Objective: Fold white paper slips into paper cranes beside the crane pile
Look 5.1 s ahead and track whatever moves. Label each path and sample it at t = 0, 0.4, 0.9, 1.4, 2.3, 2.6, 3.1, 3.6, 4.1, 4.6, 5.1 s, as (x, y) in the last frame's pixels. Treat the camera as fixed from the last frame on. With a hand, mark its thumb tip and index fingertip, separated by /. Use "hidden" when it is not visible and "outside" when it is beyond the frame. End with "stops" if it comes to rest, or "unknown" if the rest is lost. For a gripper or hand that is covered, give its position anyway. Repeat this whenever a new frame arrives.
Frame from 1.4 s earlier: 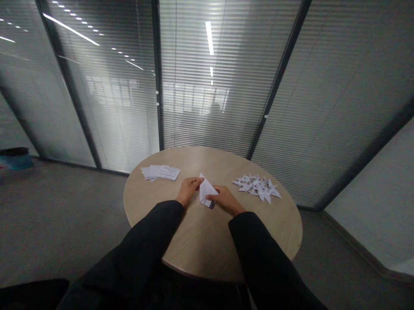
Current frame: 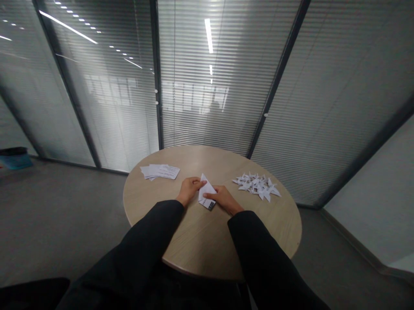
folded white paper slip: (207, 192) (207, 192) (207, 192) (206, 203) (207, 204) (207, 204) (212, 201) (215, 198) (218, 195) (218, 193) (209, 184)
left hand: (207, 182)/(204, 186) (208, 181)/(205, 187) (207, 181)/(207, 186) (213, 189)/(209, 196) (213, 193)/(209, 197) (213, 192)/(210, 195) (215, 190)/(210, 197) (215, 193)/(213, 198) (217, 195)/(214, 199) (209, 184)/(207, 185) (207, 185)/(205, 188)
right hand: (203, 195)/(203, 194) (204, 194)/(204, 193) (203, 195)/(203, 194) (207, 187)/(207, 186) (213, 183)/(209, 187) (208, 186)/(207, 191) (212, 183)/(209, 184) (218, 180)/(215, 182) (221, 179)/(219, 181) (222, 177)/(220, 181) (211, 185)/(211, 189)

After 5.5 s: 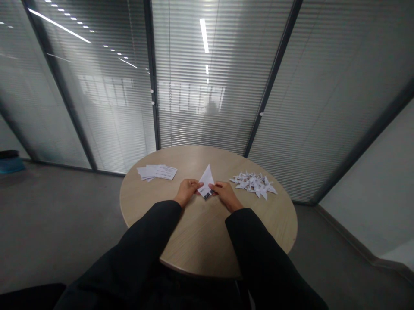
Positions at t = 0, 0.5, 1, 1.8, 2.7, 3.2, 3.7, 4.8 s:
folded white paper slip: (206, 183) (206, 183) (207, 182) (211, 196) (206, 199) (211, 196) (222, 189) (206, 191)
left hand: (205, 183)/(203, 188) (205, 182)/(203, 187) (205, 182)/(202, 187) (211, 193)/(207, 195) (209, 188)/(206, 193) (210, 187)/(207, 193) (207, 184)/(206, 188) (207, 186)/(211, 182)
right hand: (208, 185)/(209, 189) (209, 185)/(209, 188) (209, 184)/(210, 188) (208, 186)/(210, 188) (210, 181)/(208, 186) (219, 178)/(213, 181) (232, 175)/(227, 177) (216, 177)/(211, 181)

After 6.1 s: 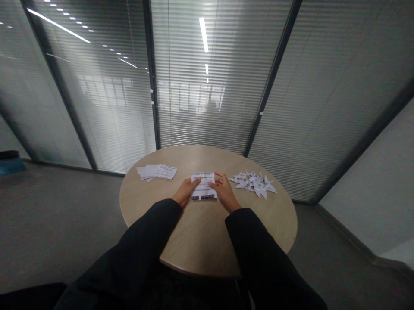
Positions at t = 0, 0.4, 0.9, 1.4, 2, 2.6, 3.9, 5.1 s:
right hand: (209, 183)/(214, 174) (212, 181)/(212, 174) (210, 183)/(206, 180) (210, 186)/(203, 182) (207, 182)/(206, 188) (204, 187)/(205, 191) stops

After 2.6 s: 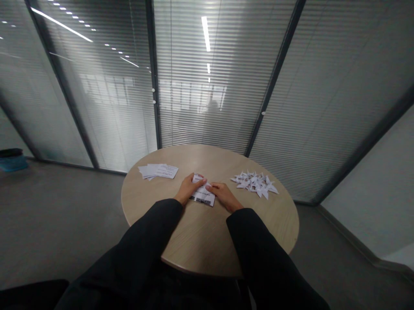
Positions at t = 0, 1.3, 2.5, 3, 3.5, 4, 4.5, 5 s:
left hand: (206, 180)/(203, 179) (205, 177)/(205, 181) (201, 174)/(200, 179) (200, 174)/(199, 178) (196, 171)/(197, 180) (204, 177)/(200, 182) stops

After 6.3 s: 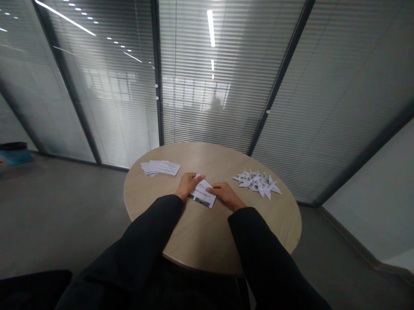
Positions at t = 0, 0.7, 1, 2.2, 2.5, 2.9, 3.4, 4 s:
right hand: (206, 189)/(207, 194) (206, 190)/(207, 194) (206, 190)/(206, 194) (209, 186)/(209, 188) (210, 186)/(211, 188) (212, 183)/(213, 185) stops

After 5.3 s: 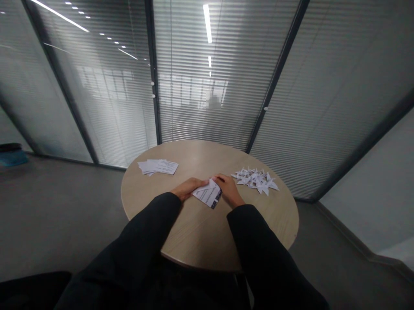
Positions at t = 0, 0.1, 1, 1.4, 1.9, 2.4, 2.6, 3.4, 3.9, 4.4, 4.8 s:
folded white paper slip: (208, 194) (209, 191) (205, 178) (206, 179) (207, 179) (207, 180) (207, 180) (207, 181) (208, 184) (214, 177) (210, 179)
left hand: (209, 181)/(210, 189) (210, 185)/(208, 189) (206, 181)/(205, 181) (209, 181)/(209, 182) (208, 178)/(208, 181) (208, 181)/(207, 183) (209, 182)/(208, 184) (208, 183)/(209, 185) (211, 186)/(211, 189) (209, 184)/(207, 186) (204, 175)/(201, 176)
right hand: (213, 178)/(211, 180) (215, 177)/(212, 173) (207, 182)/(207, 183) (208, 181)/(213, 179) (208, 182)/(214, 172) (209, 181)/(215, 170) (209, 181)/(214, 171) (209, 181)/(214, 173) (207, 183)/(209, 182) (215, 175)/(217, 175) (209, 180)/(212, 177)

